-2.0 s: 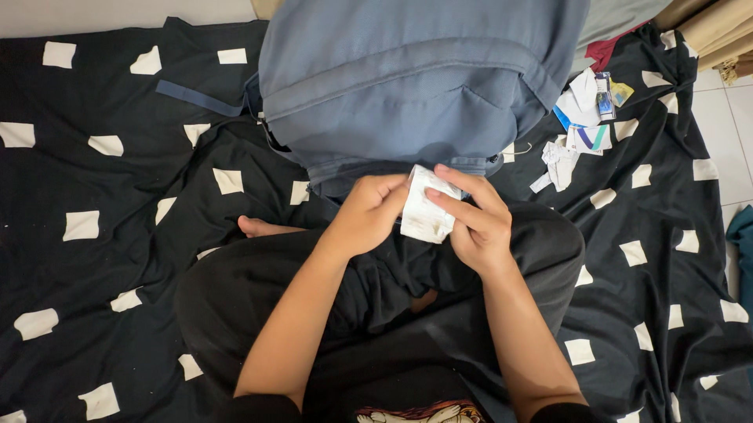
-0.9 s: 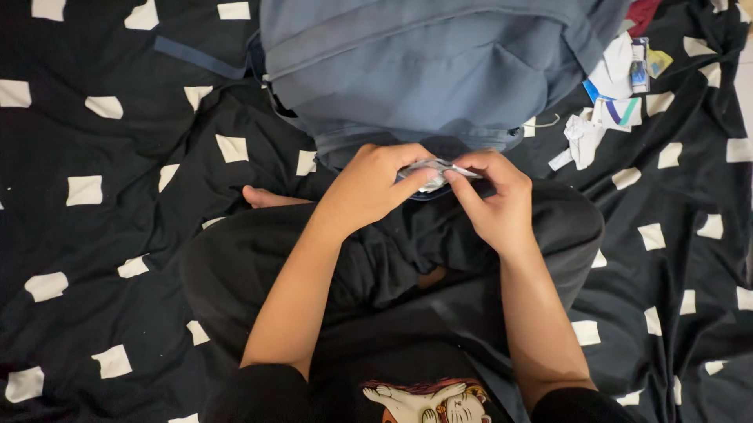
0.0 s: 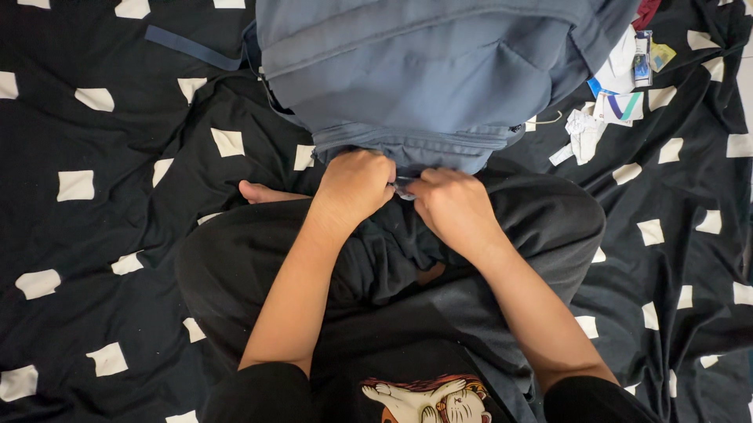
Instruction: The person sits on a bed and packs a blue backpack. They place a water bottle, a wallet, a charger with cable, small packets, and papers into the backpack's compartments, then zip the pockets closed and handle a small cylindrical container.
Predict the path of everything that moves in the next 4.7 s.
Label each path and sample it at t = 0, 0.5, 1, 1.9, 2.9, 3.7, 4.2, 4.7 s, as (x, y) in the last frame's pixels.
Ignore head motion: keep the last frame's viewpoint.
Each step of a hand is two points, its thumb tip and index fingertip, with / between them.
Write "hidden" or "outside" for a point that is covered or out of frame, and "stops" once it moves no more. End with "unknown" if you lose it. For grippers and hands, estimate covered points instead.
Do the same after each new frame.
blue backpack: (429, 71) (423, 67) (410, 67) (408, 65) (359, 101) (384, 52) (390, 49) (416, 66)
paper with teal and purple stripes: (621, 107) (621, 107) (621, 107) (621, 107) (621, 107) (613, 116) (606, 114) (533, 155)
white and blue folded paper: (613, 68) (613, 68) (613, 68) (613, 68) (590, 90) (513, 149) stops
left hand: (390, 188)/(387, 181) (387, 188)/(383, 184) (386, 191)/(379, 183) (390, 182)/(383, 176) (371, 178)/(368, 155) (390, 158)/(368, 169) (397, 155)/(376, 162) (467, 183)/(467, 171)
right hand: (420, 202)/(416, 193) (420, 182)/(421, 182) (403, 187)/(405, 187) (445, 200)/(446, 194) (587, 60)/(613, 53) (587, 108)/(631, 104) (582, 124)/(580, 118) (511, 171)/(500, 151)

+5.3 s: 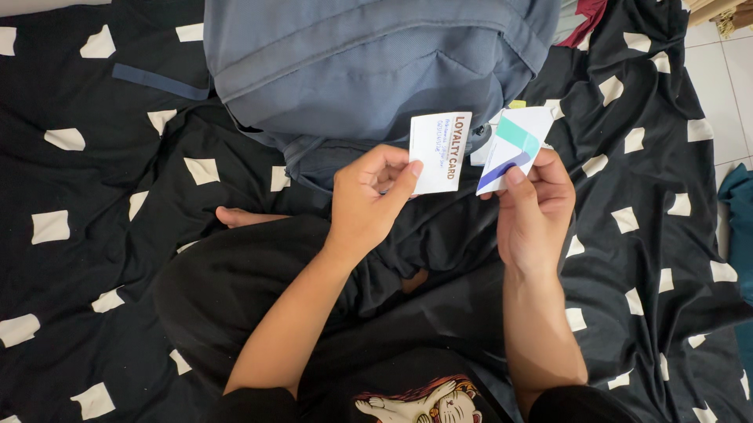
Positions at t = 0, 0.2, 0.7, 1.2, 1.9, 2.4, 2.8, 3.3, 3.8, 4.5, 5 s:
paper with teal and purple stripes: (513, 148) (508, 147) (496, 144) (531, 146) (484, 165) (467, 147) (466, 156) (451, 152) (467, 155) (378, 188) (379, 194)
white loyalty card: (438, 152) (424, 140) (429, 145) (452, 185) (419, 141) (421, 146) (418, 153) (428, 172) (431, 162) hidden hidden
left hand: (417, 168)/(416, 167) (412, 164)/(412, 161) (418, 171)/(415, 170) (430, 190)/(425, 191) (425, 171)/(422, 145) (442, 186)/(443, 156) (444, 188)/(444, 158) (449, 194)/(451, 177) (430, 187)/(429, 170) (358, 197)/(352, 193) (368, 191)/(360, 177)
right hand: (515, 168)/(514, 152) (509, 167)/(511, 154) (506, 161)/(510, 147) (538, 165)/(531, 157) (492, 176)/(499, 168) (481, 156)/(490, 146) (481, 161)/(493, 146) (464, 159)/(467, 145) (476, 163)/(465, 160) (403, 192)/(393, 180) (406, 203)/(401, 197)

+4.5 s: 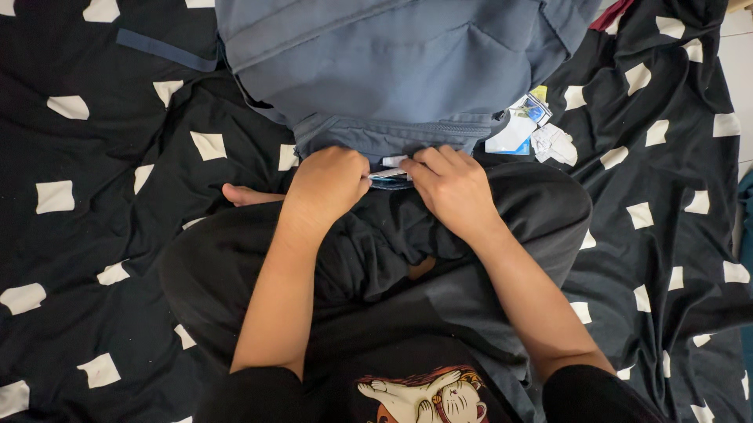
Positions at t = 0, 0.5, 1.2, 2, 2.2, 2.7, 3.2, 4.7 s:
blue backpack: (398, 73) (395, 74) (387, 66) (363, 61) (360, 61) (353, 53) (355, 55) (366, 53)
crumpled white receipts: (553, 145) (553, 145) (553, 145) (553, 145) (551, 145) (568, 94) (529, 109) (563, 107)
small blue printed packet: (534, 110) (534, 110) (534, 110) (534, 110) (534, 110) hidden hidden (566, 83)
left hand: (366, 180)/(360, 176) (377, 175)/(369, 160) (382, 163)/(368, 157) (391, 140)/(387, 136) (389, 143)/(386, 137) (389, 141)/(389, 138) (391, 138)/(391, 136) (396, 139)/(394, 136)
right hand: (413, 177)/(404, 164) (415, 188)/(410, 182) (402, 184)/(399, 183) (560, 134)/(575, 111) (542, 156)/(552, 138) (550, 104)/(555, 92) (510, 131)/(527, 114) (553, 104)/(562, 105)

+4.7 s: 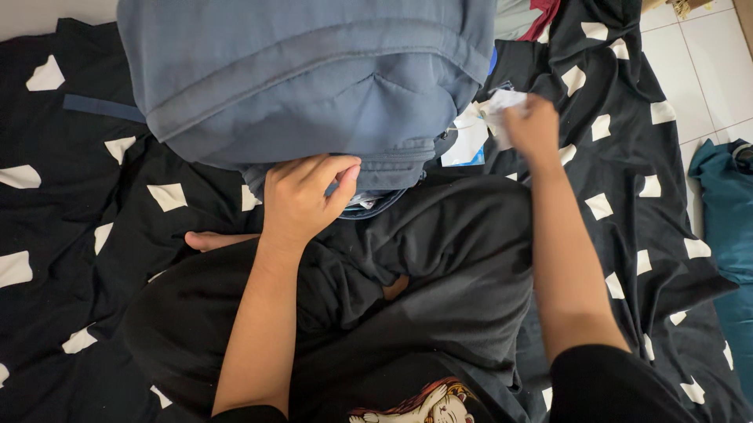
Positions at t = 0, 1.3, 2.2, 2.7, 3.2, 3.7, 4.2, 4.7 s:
crumpled white receipts: (504, 118) (521, 124) (522, 124) (502, 156) (519, 137) (469, 134) (471, 132) (487, 122)
small blue printed packet: (506, 94) (530, 98) (540, 98) (498, 148) (526, 124) (471, 129) (471, 130) (495, 108)
white and blue folded paper: (465, 143) (465, 143) (465, 143) (465, 143) (465, 143) (465, 143) (456, 158) (476, 146)
right hand: (507, 109)/(517, 109) (534, 108)/(536, 98) (532, 111)/(529, 98) (499, 174)/(514, 151) (519, 148)/(530, 138) (472, 152)/(474, 122) (462, 153)/(475, 116) (483, 124)/(493, 113)

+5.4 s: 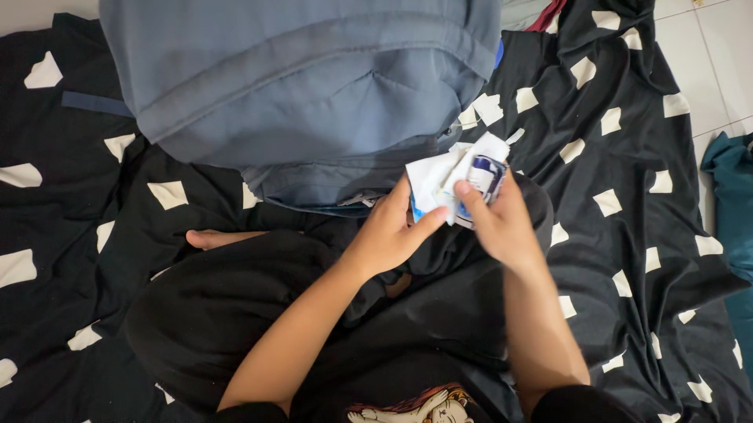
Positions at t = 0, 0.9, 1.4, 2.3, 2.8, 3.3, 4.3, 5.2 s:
blue backpack: (306, 96) (306, 96) (306, 96) (306, 96) (306, 96) (306, 96) (359, 85) (357, 90)
crumpled white receipts: (473, 172) (418, 166) (413, 168) (416, 162) (409, 143) (417, 149) (353, 188) (358, 202)
small blue printed packet: (482, 180) (421, 188) (415, 188) (417, 183) (416, 164) (412, 165) hidden hidden
white and blue folded paper: (431, 188) (362, 182) (357, 159) (346, 171) (334, 178) (297, 218) (287, 214) (300, 225)
small white paper scraps: (484, 110) (479, 111) (483, 135) (517, 134) (537, 95) (442, 146) hidden hidden
left hand: (443, 207)/(433, 167) (407, 199)/(396, 159) (401, 196)/(389, 160) (400, 192)/(387, 154) (409, 171)/(392, 143) (414, 177)/(404, 147) (334, 204)/(331, 205) (330, 203)/(328, 208)
right hand: (464, 182)/(467, 166) (482, 134)/(488, 118) (483, 126)/(493, 117) (512, 127)/(519, 119) (534, 100)/(548, 77) (433, 164)/(454, 132) (379, 196)/(370, 181) (380, 207)/(371, 194)

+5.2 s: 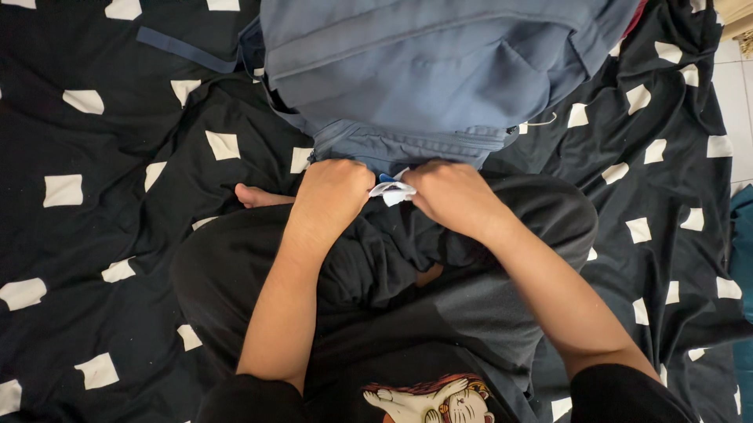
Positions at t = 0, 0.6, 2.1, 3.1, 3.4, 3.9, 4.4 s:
blue backpack: (433, 73) (427, 72) (422, 78) (405, 82) (404, 80) (402, 78) (407, 75)
left hand: (365, 185)/(361, 190) (370, 192)/(368, 195) (370, 193)/(365, 192) (416, 199)/(404, 193) (444, 195)/(428, 196) (462, 178)/(444, 183) (443, 177)/(429, 180)
right hand: (413, 197)/(408, 183) (404, 186)/(407, 189) (400, 223)/(409, 188) (476, 172)/(480, 166) (459, 179)/(462, 175) (452, 221)/(447, 217) (468, 141)/(489, 155)

